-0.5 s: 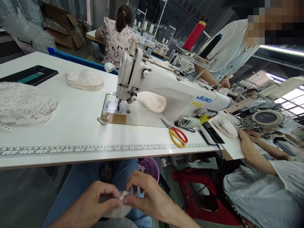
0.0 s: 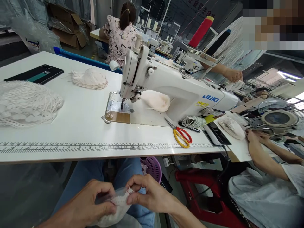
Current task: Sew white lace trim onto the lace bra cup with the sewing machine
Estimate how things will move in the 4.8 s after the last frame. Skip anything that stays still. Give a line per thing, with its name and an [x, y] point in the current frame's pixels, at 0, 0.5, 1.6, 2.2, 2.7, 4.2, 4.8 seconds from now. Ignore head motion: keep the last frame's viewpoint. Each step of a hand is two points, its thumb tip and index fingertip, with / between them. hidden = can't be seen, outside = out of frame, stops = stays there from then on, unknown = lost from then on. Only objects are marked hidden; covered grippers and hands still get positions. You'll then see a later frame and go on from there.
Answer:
white lace bra cup: [115, 208] [121, 204] [122, 203] [116, 214] [113, 218] [111, 219] [108, 217]
left hand: [115, 209]/[105, 208] [114, 213]/[120, 197] [120, 211]/[112, 215] [112, 218]/[108, 218] [112, 217]/[106, 224] outside [98, 225]/[105, 223]
right hand: [125, 201]/[126, 196] [129, 200]/[126, 200] [127, 202]/[127, 197] [115, 220]/[119, 209] [117, 217]/[118, 213] [117, 219]/[119, 214] [120, 209]/[123, 207]

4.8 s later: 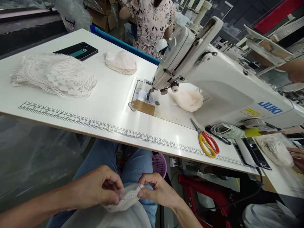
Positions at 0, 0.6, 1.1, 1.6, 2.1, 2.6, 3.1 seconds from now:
white lace bra cup: [125, 198] [123, 201] [121, 203] [125, 200] [127, 196] [134, 193] [137, 194]
left hand: [117, 202]/[123, 203] [111, 216]/[119, 203] [112, 219]/[112, 210] [119, 206]/[114, 205] [124, 195]/[118, 198] [132, 194]/[132, 192] [142, 191]/[131, 193]
right hand: [137, 196]/[138, 193] [134, 198]/[132, 196] [127, 206]/[128, 200] [128, 204]/[127, 198] [131, 202]/[130, 193] [136, 192]/[134, 190] [141, 195]/[138, 191]

